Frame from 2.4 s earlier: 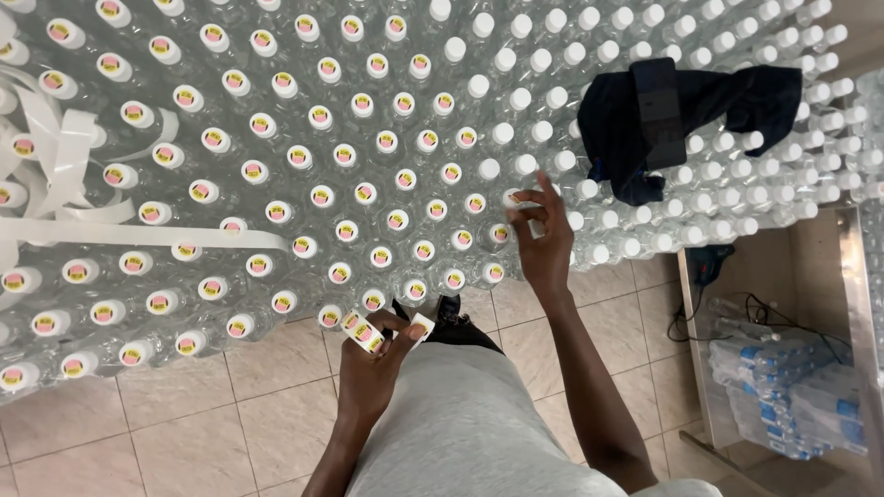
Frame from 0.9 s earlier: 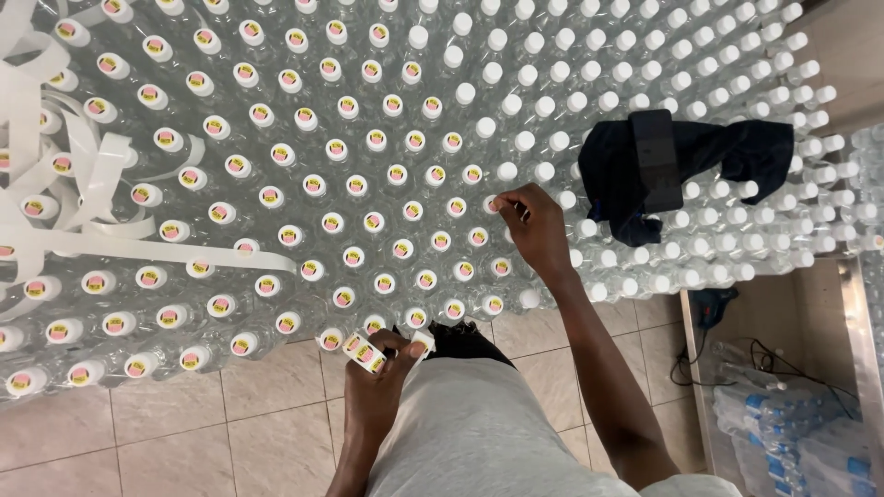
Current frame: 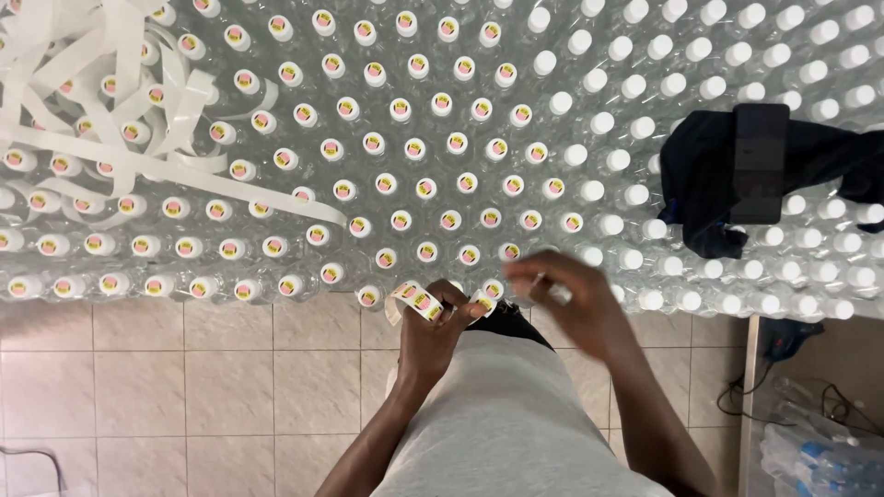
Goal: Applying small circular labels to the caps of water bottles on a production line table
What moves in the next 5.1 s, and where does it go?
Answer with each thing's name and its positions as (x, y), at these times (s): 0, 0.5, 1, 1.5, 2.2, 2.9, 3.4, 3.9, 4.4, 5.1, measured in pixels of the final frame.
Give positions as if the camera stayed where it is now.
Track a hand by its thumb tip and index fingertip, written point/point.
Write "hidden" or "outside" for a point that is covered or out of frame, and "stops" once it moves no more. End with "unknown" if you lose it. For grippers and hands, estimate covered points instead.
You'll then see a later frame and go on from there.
strip of round pink and yellow labels: (421, 302) (431, 313) (244, 384) (271, 385) (168, 473) (189, 471) (256, 389) (324, 366) (340, 356) (479, 412)
piece of white backing paper: hidden hidden (365, 340) (269, 347) (298, 399) outside hidden hidden hidden hidden
left hand: (486, 304)/(468, 312) (496, 313)/(486, 309) (296, 362)/(293, 341) (276, 397)/(267, 388) (232, 428)/(233, 418) (168, 460)/(182, 441) (314, 373)/(332, 419) (321, 369)/(363, 365) (344, 367)/(368, 338) (537, 433)/(540, 430)
right hand: (520, 286)/(504, 267) (510, 307)/(506, 292) (593, 161)/(592, 160) (586, 148)/(581, 144) (294, 382)/(280, 404) outside (252, 383)/(270, 379) (319, 353)/(310, 315) (387, 393)/(377, 353) (625, 438)/(605, 389)

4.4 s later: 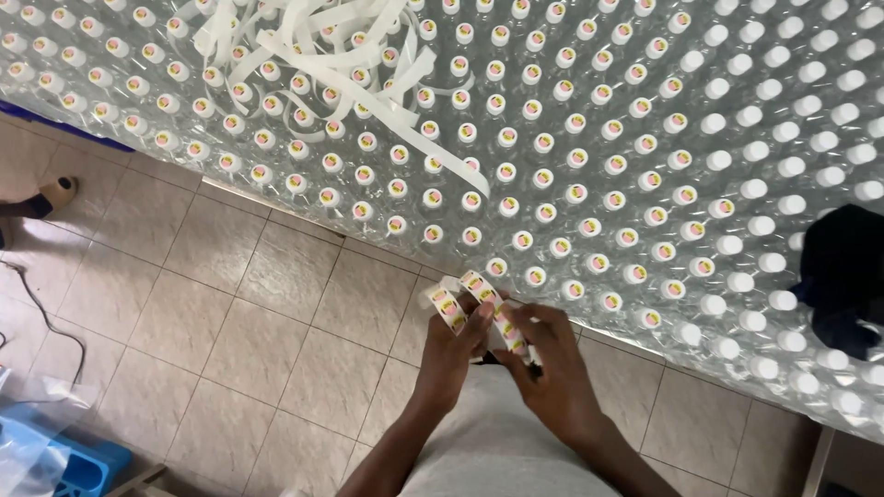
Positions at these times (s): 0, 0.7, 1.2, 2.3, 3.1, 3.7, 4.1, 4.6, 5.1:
strip of round pink and yellow labels: (477, 301) (602, 389) outside (700, 444) (655, 354) (672, 376) (679, 390) stops
round pink and yellow sticker: hidden hidden hidden hidden (775, 392) (796, 392) (794, 413) hidden hidden
left hand: (489, 305)/(505, 294) (657, 426)/(652, 430) outside outside (716, 394)/(702, 389) (722, 407)/(725, 392) (729, 423)/(719, 416) (734, 437)/(719, 431) (721, 431)/(712, 409)
right hand: (501, 352)/(509, 310) (750, 460)/(729, 412) outside outside (737, 412)/(782, 405) (750, 419)/(806, 402) (761, 441)/(802, 420) (754, 454)/(816, 418) (754, 435)/(818, 408)

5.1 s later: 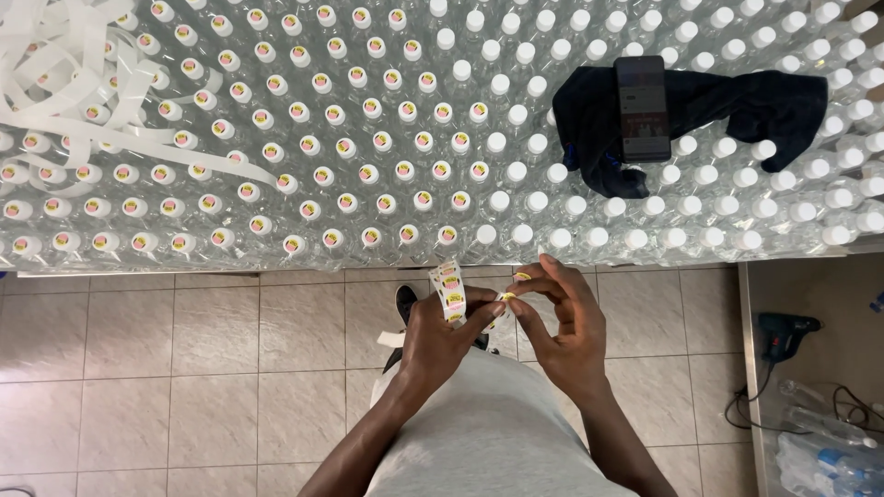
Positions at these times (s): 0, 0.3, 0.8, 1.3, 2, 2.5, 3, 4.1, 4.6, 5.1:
strip of round pink and yellow labels: (450, 293) (449, 289) (454, 283) (454, 275) (451, 279) (397, 297) (378, 302) (365, 268) (346, 261) (318, 252)
round pink and yellow sticker: hidden hidden (551, 233) (540, 229) (539, 227) (522, 187) (497, 188) (502, 160) (512, 127) (497, 103)
round pink and yellow sticker: (507, 295) (519, 290) (520, 274) (515, 264) (514, 269) (506, 214) (488, 207) hidden (508, 158) (494, 141)
left hand: (500, 309)/(495, 293) (500, 302)/(492, 307) (502, 303)/(504, 282) (495, 290)/(501, 276) (496, 296)/(492, 295) (438, 305)/(436, 311) (420, 304)/(419, 320) (402, 275)/(400, 292) (380, 269)/(382, 282) (350, 262)/(350, 280)
right hand: (516, 301)/(542, 255) (518, 311)/(557, 255) (518, 293)/(553, 242) (510, 291)/(534, 245) (513, 286)/(534, 250) (500, 235)/(517, 202) (489, 232)/(485, 208) (501, 201)/(507, 168) (503, 170)/(525, 138) (495, 146)/(507, 110)

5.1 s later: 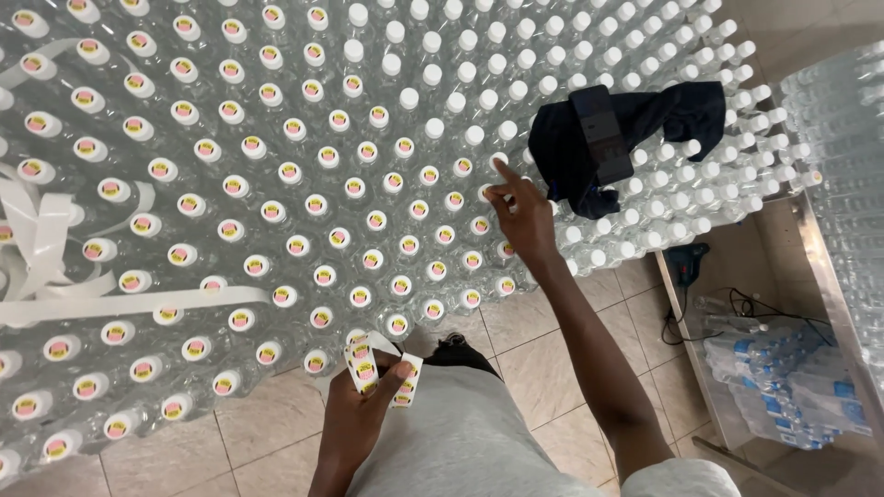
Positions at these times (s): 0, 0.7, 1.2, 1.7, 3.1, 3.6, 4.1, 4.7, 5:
strip of round pink and yellow labels: (363, 364) (370, 352) (398, 338) (403, 344) (326, 336) (331, 314) (388, 274) (419, 232) (421, 233)
round pink and yellow sticker: (496, 163) (489, 169) (483, 169) (478, 158) (437, 123) stops
left hand: (406, 365)/(404, 380) (411, 351)/(409, 360) (441, 333)/(439, 346) (449, 333)/(445, 352) (379, 318)/(382, 333) (387, 290)/(386, 305) (444, 264)/(428, 233) (471, 228)/(470, 224) (480, 224)/(467, 235)
right hand: (488, 195)/(497, 162) (485, 194)/(489, 169) (491, 188)/(482, 168) (492, 170)/(480, 161) (438, 123)/(439, 105) (424, 228)/(410, 213) (456, 249)/(445, 233) (492, 215)/(488, 211) (503, 218)/(504, 202)

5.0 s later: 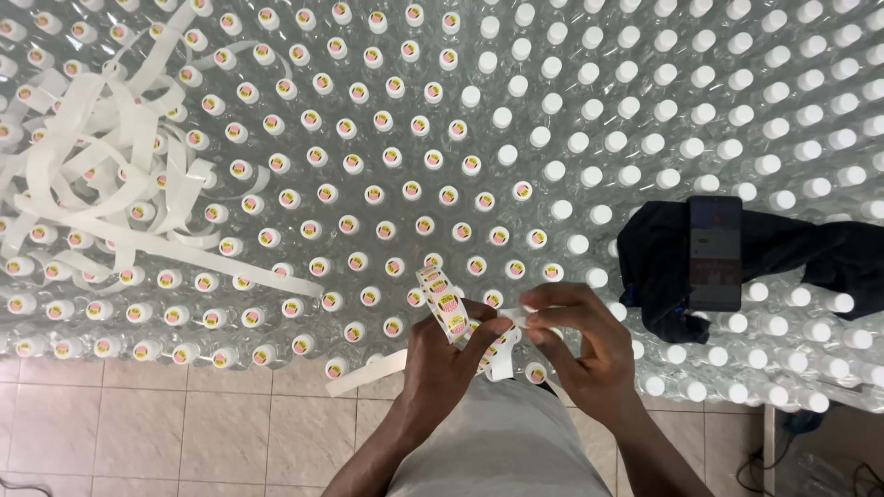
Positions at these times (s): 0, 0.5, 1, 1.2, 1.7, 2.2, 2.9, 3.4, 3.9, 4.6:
strip of round pink and yellow labels: (447, 305) (458, 302) (458, 297) (447, 294) (452, 293) (465, 305) (458, 302) (429, 303) (438, 303) (448, 300)
left hand: (505, 322)/(495, 321) (509, 323)/(510, 311) (506, 321)/(495, 322) (493, 318)/(481, 322) (502, 318)/(491, 324) (522, 334)/(502, 340) (514, 332)/(493, 342) (493, 332)/(477, 339) (504, 331)/(488, 341) (498, 319)/(506, 309)
right hand: (524, 331)/(529, 319) (532, 320)/(545, 288) (760, 265)/(776, 254) (742, 254)/(782, 233) (703, 272)/(773, 256) (549, 346)/(597, 296) (557, 327)/(605, 267) (506, 330)/(527, 261) (513, 330)/(548, 257) (521, 314)/(557, 254)

